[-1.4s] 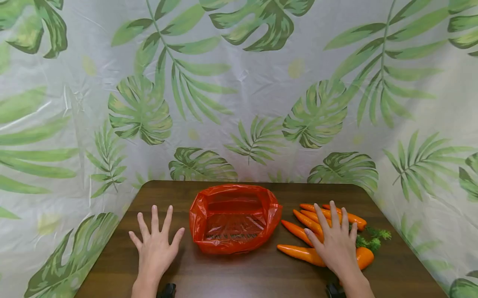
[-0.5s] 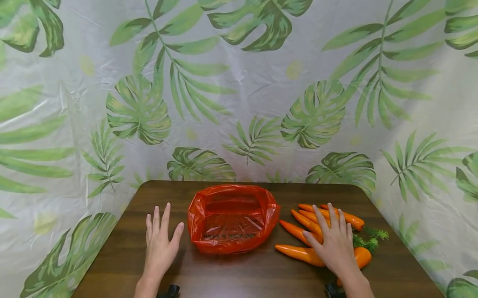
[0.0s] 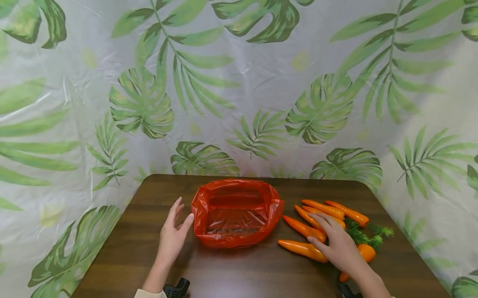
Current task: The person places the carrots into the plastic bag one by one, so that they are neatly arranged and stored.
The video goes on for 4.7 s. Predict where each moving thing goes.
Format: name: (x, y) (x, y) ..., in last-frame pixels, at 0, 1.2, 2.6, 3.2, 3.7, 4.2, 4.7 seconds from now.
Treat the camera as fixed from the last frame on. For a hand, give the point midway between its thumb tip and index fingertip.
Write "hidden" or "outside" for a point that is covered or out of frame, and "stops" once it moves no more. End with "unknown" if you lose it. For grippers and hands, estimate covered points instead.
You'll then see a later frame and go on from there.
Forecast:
orange carrot with green top: (305, 249) (301, 246) (305, 224) (310, 207) (318, 193) (308, 171) (285, 170)
left hand: (192, 205) (199, 213) stops
right hand: (310, 224) (306, 248) (310, 227) (315, 210) (319, 197) (312, 176) (291, 175)

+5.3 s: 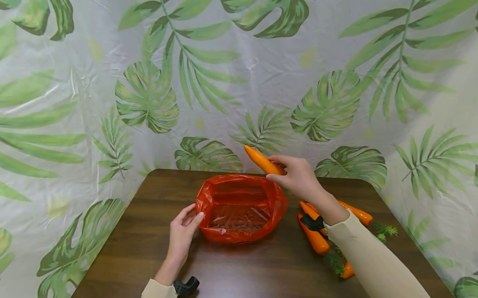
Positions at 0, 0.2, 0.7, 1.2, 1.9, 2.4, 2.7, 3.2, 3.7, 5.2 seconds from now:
orange carrot with green top: (265, 164) (258, 164) (241, 168) (235, 184) (232, 200) (232, 201) (233, 200) stops
right hand: (269, 169) (262, 169) (248, 173) (242, 188) (241, 199) (242, 199) (243, 196) (243, 198) (249, 195) (289, 200)

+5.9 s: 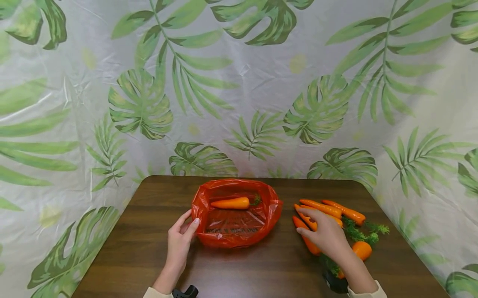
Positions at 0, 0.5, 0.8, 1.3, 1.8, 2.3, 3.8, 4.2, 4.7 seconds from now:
dark orange carrot with green top: (305, 235) (305, 235) (304, 233) (304, 232) (302, 233) (298, 233) (299, 229) (296, 221) (298, 214)
right hand: (299, 217) (302, 224) (300, 226) (300, 231) (299, 234) (301, 236) (302, 234) (303, 226) (304, 221)

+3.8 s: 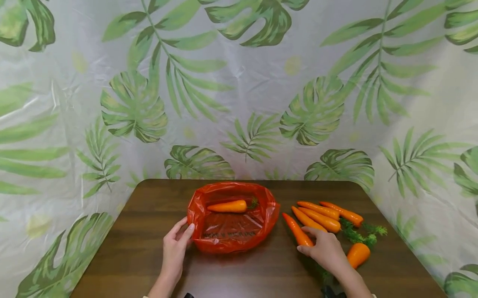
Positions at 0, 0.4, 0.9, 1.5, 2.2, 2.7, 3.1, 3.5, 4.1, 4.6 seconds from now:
dark orange carrot with green top: (300, 233) (298, 227) (299, 220) (298, 210) (289, 198) (280, 190) (269, 184) (258, 180) (241, 180) (236, 192)
right hand: (300, 236) (301, 229) (302, 223) (301, 214) (292, 203) (282, 194) (273, 188) (262, 184) (245, 184) (243, 195)

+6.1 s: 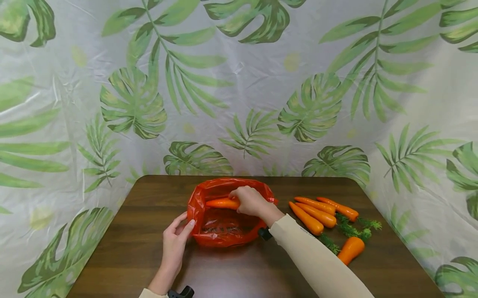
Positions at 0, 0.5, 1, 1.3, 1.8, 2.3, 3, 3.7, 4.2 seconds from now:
right hand: (236, 203) (236, 207) (235, 207) (237, 206) (239, 205) (238, 203) (244, 199) (269, 198) (288, 203)

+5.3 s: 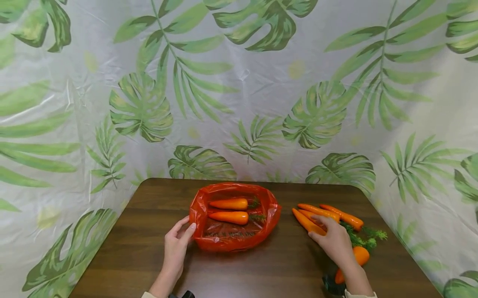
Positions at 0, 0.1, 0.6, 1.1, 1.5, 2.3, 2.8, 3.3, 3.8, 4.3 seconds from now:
orange carrot with green top: (308, 224) (308, 224) (309, 225) (309, 225) (310, 226) (310, 225) (309, 224) (308, 222) (307, 219) (307, 212)
right hand: (311, 222) (312, 223) (315, 227) (315, 231) (315, 231) (316, 231) (315, 228) (314, 227) (312, 222) (312, 216)

